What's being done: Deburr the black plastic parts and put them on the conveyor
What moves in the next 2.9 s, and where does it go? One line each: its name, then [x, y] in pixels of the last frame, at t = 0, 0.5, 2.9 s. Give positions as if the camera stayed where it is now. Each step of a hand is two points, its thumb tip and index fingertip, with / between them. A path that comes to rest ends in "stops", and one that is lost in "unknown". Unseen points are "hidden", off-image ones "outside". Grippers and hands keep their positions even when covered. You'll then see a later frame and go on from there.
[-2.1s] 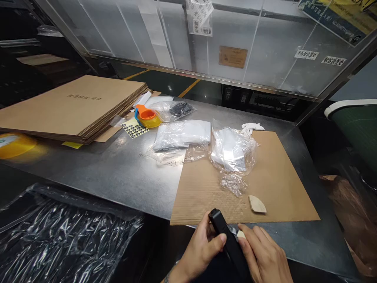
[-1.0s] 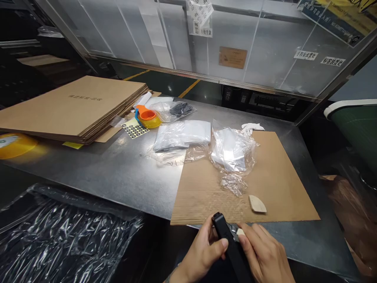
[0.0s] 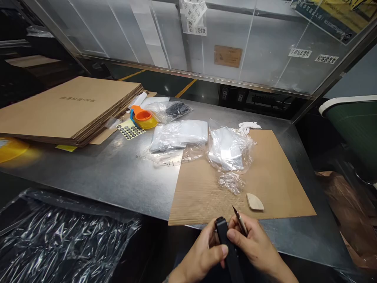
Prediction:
black plastic housing: [227, 248] [226, 249] [226, 197]
left hand: [228, 248]/[231, 233] [224, 248]/[234, 233] [231, 195]/[234, 191]
right hand: [228, 231]/[232, 236] [228, 228]/[230, 236] [232, 165]/[234, 163]

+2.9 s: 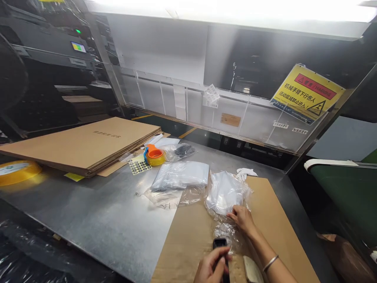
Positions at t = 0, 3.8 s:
black plastic housing: [221, 258] [199, 258]
left hand: [227, 255]/[230, 249] outside/[207, 277]
right hand: [229, 214]/[231, 211] [210, 272]/[210, 258]

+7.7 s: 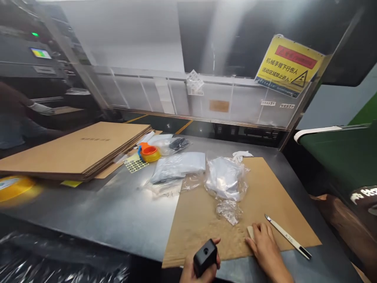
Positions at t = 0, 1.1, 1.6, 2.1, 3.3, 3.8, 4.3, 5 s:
black plastic housing: hidden hidden [203, 261] outside outside [211, 280] [203, 273] [212, 268]
beige wedge-shaped pad: [252, 232] hidden hidden [222, 258] [227, 262] [236, 272] [244, 282] hidden

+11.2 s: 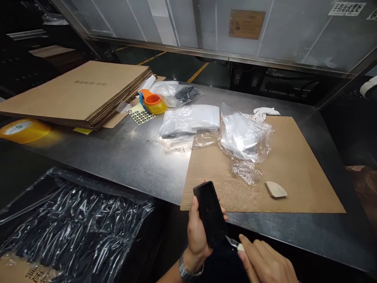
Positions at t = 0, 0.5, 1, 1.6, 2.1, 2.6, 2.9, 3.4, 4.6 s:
black plastic housing: [211, 214] [213, 215] [214, 215] [216, 215] [215, 209] [218, 217] [219, 211] [224, 214] [243, 186]
cream-handled utility knife: hidden [241, 247] [244, 246] [241, 246] [243, 241] [246, 236] [254, 237] [307, 195] [301, 194]
left hand: [198, 195]/[204, 182] [200, 196]/[204, 184] [205, 193]/[211, 184] [205, 195]/[209, 184] [206, 190]/[217, 183] [204, 199]/[211, 185] [206, 191]/[224, 193] [217, 191]/[233, 199] [233, 179]/[234, 169]

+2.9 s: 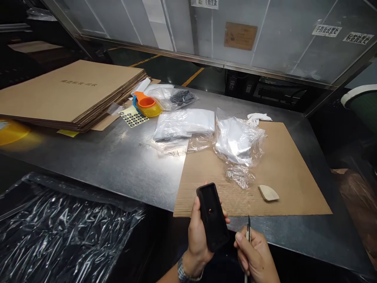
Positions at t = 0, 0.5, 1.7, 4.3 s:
black plastic housing: [213, 216] [218, 220] [237, 190] [238, 226]
cream-handled utility knife: [248, 242] [298, 197] [292, 197] [292, 197]
left hand: [201, 197]/[219, 198] [211, 196]/[228, 204] [228, 183]/[228, 173] [233, 214]/[238, 211]
right hand: [236, 231]/[235, 248] [294, 198]/[290, 194] [240, 161]/[241, 163] unknown

